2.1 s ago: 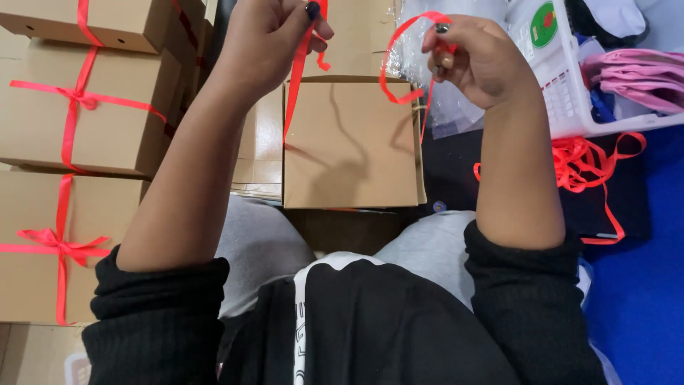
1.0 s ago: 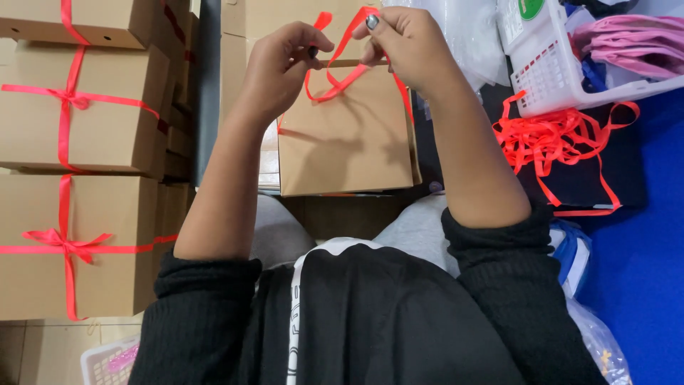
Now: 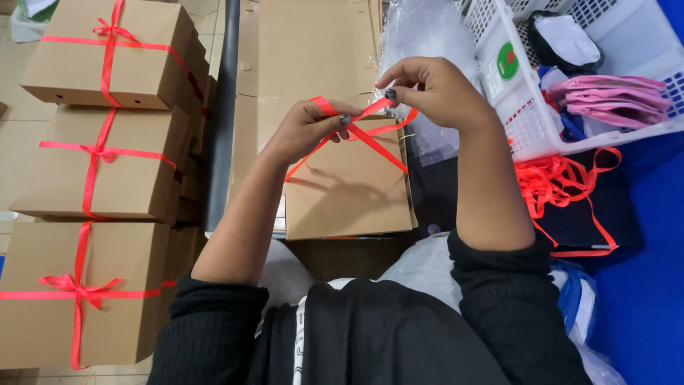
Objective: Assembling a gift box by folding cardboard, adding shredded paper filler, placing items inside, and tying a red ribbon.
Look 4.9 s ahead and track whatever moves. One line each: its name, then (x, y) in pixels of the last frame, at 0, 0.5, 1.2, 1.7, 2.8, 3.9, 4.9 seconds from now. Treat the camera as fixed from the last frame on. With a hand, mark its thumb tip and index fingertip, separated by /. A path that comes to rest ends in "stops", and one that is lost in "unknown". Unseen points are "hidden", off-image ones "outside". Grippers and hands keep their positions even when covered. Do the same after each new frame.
brown cardboard gift box: (348, 180) (348, 180) (348, 180) (348, 180) (331, 177) (353, 183) (353, 183)
length of red ribbon: (356, 128) (357, 128) (352, 116) (361, 156) (356, 184) (346, 177) (341, 177)
left hand: (345, 121)/(357, 115) (332, 90)/(343, 93) (342, 85)/(354, 89) (348, 204)/(358, 207) (283, 238)/(293, 228) (328, 179)/(331, 165) (326, 169)/(339, 163)
right hand: (396, 96)/(382, 86) (368, 134)/(365, 109) (360, 108)/(355, 112) (372, 108)/(371, 103) (374, 123)/(369, 125) (354, 173)/(348, 152) (352, 170)/(338, 154)

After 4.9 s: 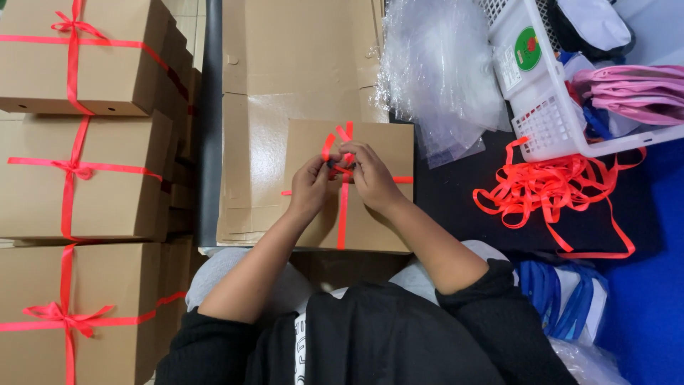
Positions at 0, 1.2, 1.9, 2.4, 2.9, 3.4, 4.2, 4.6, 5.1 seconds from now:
length of red ribbon: (344, 174) (349, 174) (352, 170) (358, 176) (360, 174) (356, 169) stops
left hand: (327, 165)/(340, 159) (337, 170)/(339, 162) (343, 180)/(336, 186) (349, 181)/(346, 187) (341, 149)/(350, 161) (342, 157)/(346, 152) (345, 162)/(346, 153) (343, 169)/(349, 157) (345, 162)/(345, 162)
right hand: (355, 166)/(340, 150) (350, 172)/(351, 166) (357, 149)/(361, 156) (356, 155)/(360, 169) (363, 153)/(360, 165) (359, 156)/(354, 158) (353, 168)/(356, 159) (354, 170)/(353, 164) (348, 170)/(352, 164)

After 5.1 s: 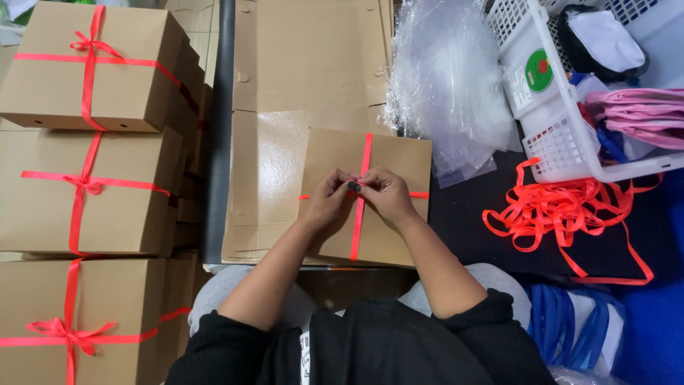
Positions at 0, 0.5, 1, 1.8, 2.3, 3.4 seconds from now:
brown cardboard gift box: (363, 197) (363, 197) (363, 197) (363, 197) (363, 197) (78, 217)
length of red ribbon: (361, 190) (363, 191) (364, 194) (368, 189) (370, 191) (77, 210)
left hand: (354, 182)/(354, 182) (354, 188)/(358, 186) (358, 193)/(363, 192) (358, 198)/(356, 199) (341, 203)/(340, 180) (110, 275)/(92, 295)
right hand: (356, 189)/(361, 184) (358, 194)/(365, 185) (365, 192)/(365, 182) (385, 176)/(384, 167) (413, 179)/(412, 163) (411, 182)/(402, 168)

